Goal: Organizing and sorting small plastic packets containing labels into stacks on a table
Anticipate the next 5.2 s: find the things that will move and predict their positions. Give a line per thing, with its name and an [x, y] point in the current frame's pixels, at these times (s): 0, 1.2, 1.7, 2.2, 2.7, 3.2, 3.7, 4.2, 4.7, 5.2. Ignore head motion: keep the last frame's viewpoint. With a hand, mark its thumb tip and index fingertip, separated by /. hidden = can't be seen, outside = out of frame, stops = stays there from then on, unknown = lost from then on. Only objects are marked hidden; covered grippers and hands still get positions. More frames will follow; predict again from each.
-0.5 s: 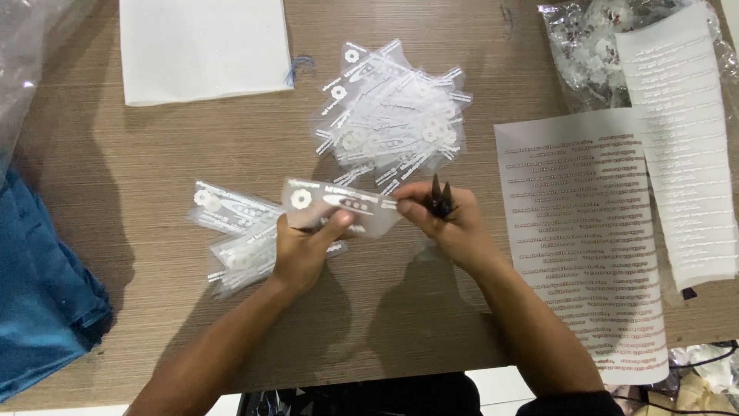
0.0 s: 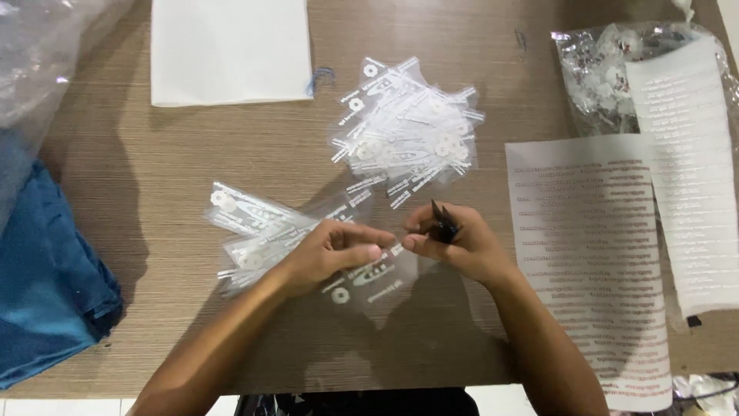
black thread snips: [445, 223] [403, 218] [401, 219] [398, 219] [468, 190] [497, 179] [470, 189] [451, 204] [440, 212] [429, 226]
clear label packet with white print: [369, 277] [369, 262] [369, 263] [369, 266] [404, 213] [424, 167] stops
clear label packet with yellow and blue logo: [327, 220] [327, 220] [327, 220] [327, 220] [327, 220] [327, 220] [294, 210] [293, 193] [311, 194] [323, 192]
left hand: [382, 260]/[394, 238] [382, 223]/[387, 225] [381, 227]/[387, 227] [384, 228]/[389, 229] [368, 218]/[379, 224] [355, 242]/[338, 190] [312, 218]/[311, 208] [286, 179]/[289, 170] [298, 181]/[297, 172] [318, 191]/[310, 179]
right hand: [409, 246]/[408, 228] [406, 216]/[411, 247] [403, 215]/[409, 247] [403, 215]/[410, 249] [443, 186]/[440, 197] [475, 171]/[469, 160] [448, 182]/[437, 180] [429, 194]/[419, 197] [417, 204]/[409, 207] [396, 227]/[393, 220]

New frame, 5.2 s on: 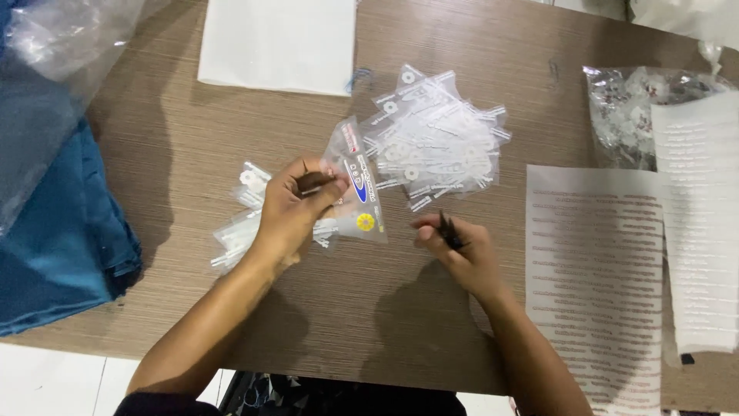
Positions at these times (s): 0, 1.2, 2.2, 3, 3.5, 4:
black thread snips: [449, 232] [433, 228] [422, 235] [441, 237] [517, 205] [500, 201]
clear label packet with yellow and blue logo: [354, 185] [383, 255] [388, 263] [389, 271] [445, 164] [446, 152]
left hand: [349, 184]/[342, 171] [394, 229]/[395, 222] [399, 239]/[401, 232] [401, 242]/[403, 237] [360, 197]/[370, 183] [353, 236]/[332, 170]
right hand: [418, 229]/[415, 221] [441, 218]/[430, 248] [424, 227]/[429, 262] [414, 238]/[422, 251] [484, 195]/[489, 184] [482, 200]/[476, 185]

